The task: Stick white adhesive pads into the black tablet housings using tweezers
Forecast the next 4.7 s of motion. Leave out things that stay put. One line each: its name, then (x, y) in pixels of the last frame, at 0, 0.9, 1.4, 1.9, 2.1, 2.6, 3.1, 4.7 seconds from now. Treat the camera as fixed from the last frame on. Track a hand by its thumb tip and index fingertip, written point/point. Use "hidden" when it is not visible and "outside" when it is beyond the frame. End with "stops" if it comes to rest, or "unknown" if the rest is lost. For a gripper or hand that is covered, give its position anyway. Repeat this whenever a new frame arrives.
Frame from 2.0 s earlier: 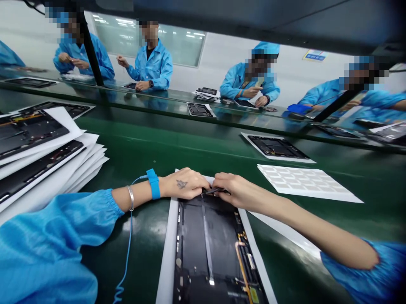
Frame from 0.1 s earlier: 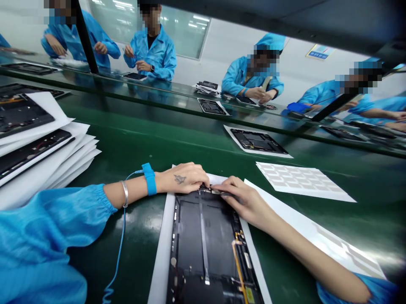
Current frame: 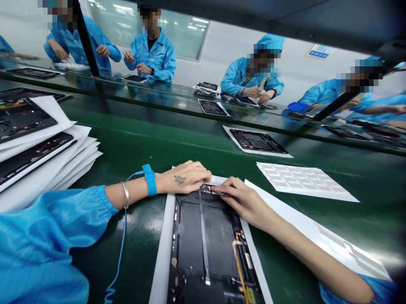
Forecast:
black tweezers: (222, 194) (324, 191) (309, 199) (367, 173) outside outside (390, 232) (325, 198)
black tablet housing on white liner: (208, 247) (190, 161) (181, 116) stops
black tablet housing on white liner: (258, 141) (258, 141) (252, 135) (242, 144) (233, 186) (209, 245) stops
right hand: (225, 194)/(210, 190) (307, 179)/(288, 176) (295, 193)/(281, 186) (361, 166)/(324, 152) outside/(391, 162) outside/(393, 238) (387, 225)/(361, 227) (329, 194)/(307, 196)

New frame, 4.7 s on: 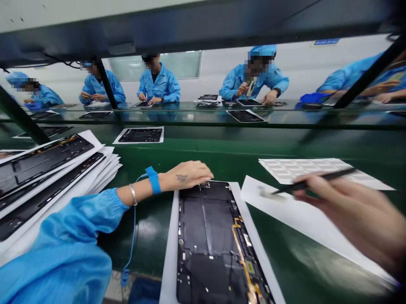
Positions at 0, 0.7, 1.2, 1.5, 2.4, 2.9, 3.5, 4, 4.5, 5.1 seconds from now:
black tweezers: (314, 181) (230, 167) (229, 167) (229, 167) (232, 167) (229, 176) (233, 180) (248, 174) stops
white adhesive pad: (269, 193) (222, 186) (222, 186) (222, 187) (222, 187) (221, 187) (220, 186) (223, 188) stops
left hand: (211, 179)/(213, 179) (208, 184)/(208, 189) (208, 184)/(207, 188) (208, 184)/(207, 187) (206, 185)/(211, 187) (207, 185)/(210, 187) (207, 185)/(208, 188) (208, 188)/(216, 187) stops
right hand: (315, 176)/(301, 182) (222, 163)/(230, 175) (221, 163)/(230, 176) (220, 164)/(229, 175) (223, 165)/(229, 176) (221, 176)/(220, 181) (225, 180)/(223, 182) (242, 170)/(241, 178) stops

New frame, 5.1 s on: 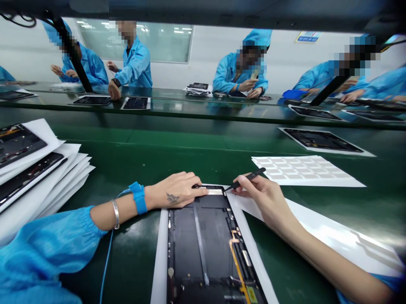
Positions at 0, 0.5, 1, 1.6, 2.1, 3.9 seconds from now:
black tweezers: (246, 179) (214, 185) (203, 192) (226, 203) (217, 197) (265, 162)
left hand: (197, 195)/(207, 192) (198, 191)/(210, 192) (190, 189)/(199, 197) (191, 191)/(203, 193) (191, 190)/(203, 194) unknown
right hand: (237, 176)/(235, 183) (216, 183)/(214, 191) (211, 191)/(207, 196) (223, 203)/(211, 198) (216, 197)/(203, 195) (255, 157)/(249, 163)

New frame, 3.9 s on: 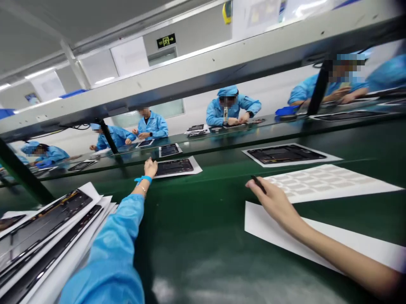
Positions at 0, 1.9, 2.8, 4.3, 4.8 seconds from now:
black tweezers: (259, 185) outside outside (282, 199) (224, 199)
black tablet housing on white liner: (285, 154) hidden (227, 292) stops
white adhesive pad: hidden hidden hidden (250, 219) (218, 218)
right hand: (247, 182)/(247, 188) outside outside (268, 197)/(266, 207) (216, 197)/(228, 209)

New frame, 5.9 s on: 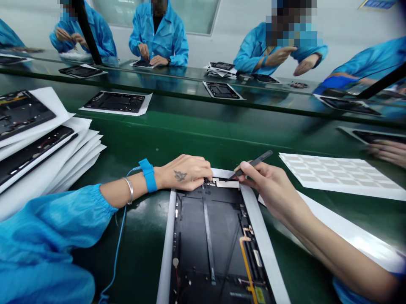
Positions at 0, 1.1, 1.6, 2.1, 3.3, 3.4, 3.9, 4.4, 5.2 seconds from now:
black tweezers: (251, 165) (241, 176) (242, 181) (268, 174) (281, 169) (283, 168) (214, 180) (232, 179) (227, 191)
left hand: (202, 175)/(207, 182) (200, 177)/(206, 182) (201, 177)/(206, 182) (207, 181)/(214, 183) (211, 183)/(230, 184) (214, 183)/(235, 184) (201, 175)/(205, 180) stops
right hand: (239, 162)/(239, 175) (227, 177)/(223, 180) (228, 181)/(221, 182) (254, 170)/(250, 178) (264, 165)/(254, 167) (260, 168)/(250, 170) (218, 180)/(214, 184) (236, 181)/(231, 186) (224, 190)/(211, 182)

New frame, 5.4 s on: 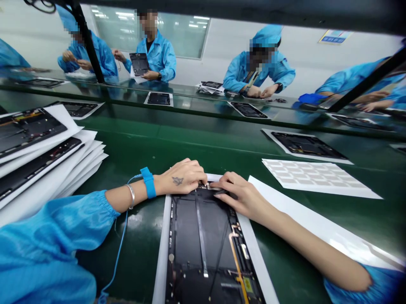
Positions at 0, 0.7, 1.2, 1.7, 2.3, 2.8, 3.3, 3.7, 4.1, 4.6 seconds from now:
black tweezers: (222, 193) (267, 162) (229, 179) hidden hidden (239, 168) outside outside outside outside
black tablet housing on white liner: (207, 243) (194, 141) (174, 121) (159, 117) stops
black tablet housing on white liner: (306, 145) (306, 145) (306, 145) (288, 139) (276, 138) (219, 152) (193, 219) (201, 210) stops
left hand: (196, 179)/(203, 184) (172, 112)/(168, 115) (179, 132)/(182, 122) (200, 159)/(203, 152) (199, 160)/(203, 154) (216, 170)/(216, 170) outside/(210, 303) (372, 260)/(388, 262) (371, 259)/(391, 269) (368, 258)/(389, 269)
right hand: (216, 193)/(209, 189) (261, 155)/(247, 157) (228, 178)/(221, 180) (255, 135)/(260, 131) (243, 140)/(247, 136) (229, 172)/(226, 170) outside outside outside outside

